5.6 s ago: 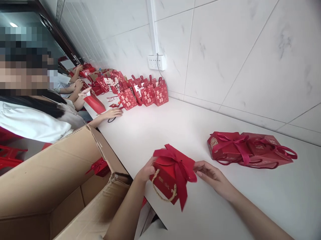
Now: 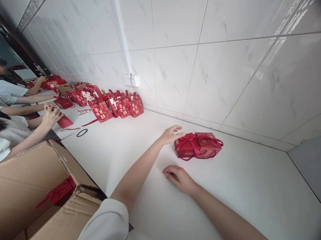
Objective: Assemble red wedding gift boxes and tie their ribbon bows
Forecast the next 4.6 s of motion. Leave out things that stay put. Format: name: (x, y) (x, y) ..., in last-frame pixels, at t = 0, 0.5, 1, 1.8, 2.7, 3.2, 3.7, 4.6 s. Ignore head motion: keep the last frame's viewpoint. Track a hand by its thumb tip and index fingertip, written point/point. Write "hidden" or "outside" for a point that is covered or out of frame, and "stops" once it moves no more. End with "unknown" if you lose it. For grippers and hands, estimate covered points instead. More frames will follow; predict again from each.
red gift box with bow and red cord handles: (186, 147) (169, 154) (158, 157) (159, 153) (160, 155) (162, 158) (165, 157) (164, 154)
left hand: (184, 133)/(183, 128) (161, 143)/(166, 144) (158, 145)/(159, 143) (155, 144)/(157, 149) (156, 141)/(159, 147) (159, 143)/(163, 148) (157, 141)/(154, 152) (159, 142)/(154, 150)
right hand: (167, 173)/(164, 175) (173, 171)/(166, 169) (173, 146)/(173, 156) (171, 145)/(168, 153) (169, 148)/(173, 151) (172, 150)/(172, 152) (175, 153)/(179, 154) (176, 145)/(177, 152)

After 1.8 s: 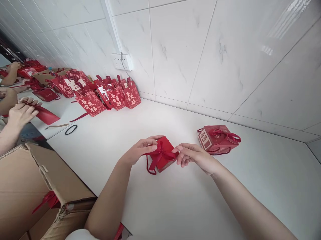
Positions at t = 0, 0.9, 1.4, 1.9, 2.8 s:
red gift box with bow and red cord handles: (162, 155) (163, 156) (167, 160) (170, 159) (169, 155)
left hand: (158, 146)/(160, 151) (159, 142)/(162, 148) (163, 144)/(167, 149) (159, 142)/(157, 155) (162, 143)/(156, 152)
right hand: (179, 147)/(174, 155) (175, 150)/(180, 153) (180, 153)/(179, 153) (184, 158)/(189, 157) (184, 146)/(186, 154)

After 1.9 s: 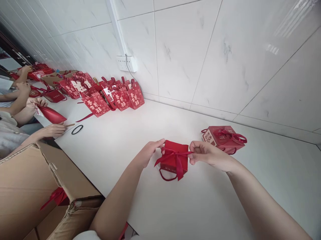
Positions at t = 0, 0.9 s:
right hand: (190, 157)/(194, 156) (189, 145)/(191, 153)

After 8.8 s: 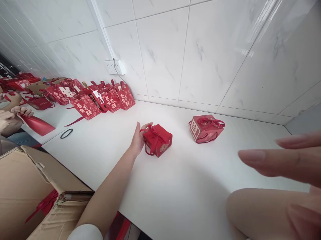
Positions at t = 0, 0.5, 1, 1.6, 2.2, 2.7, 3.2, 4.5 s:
red gift box with bow and red cord handles: (158, 140) (165, 145) (166, 145) (164, 145) (168, 147) (170, 147) stops
left hand: (138, 122)/(152, 124) (147, 125)/(157, 131) (162, 143)/(159, 138) (158, 133)/(159, 135) (160, 143)/(164, 138) (165, 145)/(167, 140) (168, 142)/(169, 140) (171, 142)/(169, 139)

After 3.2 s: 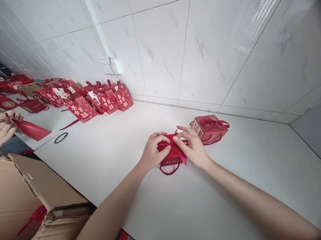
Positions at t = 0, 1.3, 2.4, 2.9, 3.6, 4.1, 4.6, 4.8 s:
red gift box with bow and red cord handles: (171, 151) (172, 152) (170, 152) (171, 152) (170, 154) stops
left hand: (169, 147)/(171, 145) (173, 147)/(171, 143) (164, 163)/(162, 131) (162, 168)/(166, 135) (162, 145)/(161, 148) (160, 142)/(149, 152) (160, 142)/(154, 154) (159, 142)/(152, 152)
right hand: (174, 139)/(175, 141) (171, 163)/(168, 168) (187, 134)/(187, 139) (189, 142)/(194, 153) (184, 154)/(186, 153) (183, 146)/(189, 154) (184, 148)/(192, 156) (186, 146)/(193, 153)

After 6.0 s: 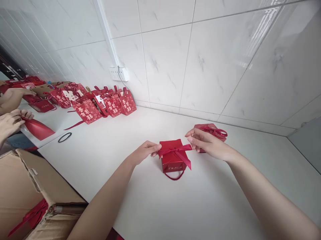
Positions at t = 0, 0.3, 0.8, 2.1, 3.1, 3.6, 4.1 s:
left hand: (162, 146)/(156, 158) (163, 143)/(157, 153) (173, 162)/(179, 153) (174, 161)/(178, 151) (172, 167)/(166, 159) (156, 155)/(156, 159) (154, 149)/(152, 161)
right hand: (189, 139)/(188, 141) (181, 149)/(179, 145) (179, 154)/(175, 155) (177, 182)/(176, 192) (187, 156)/(176, 155) (183, 159)/(174, 158) (186, 160)/(172, 156)

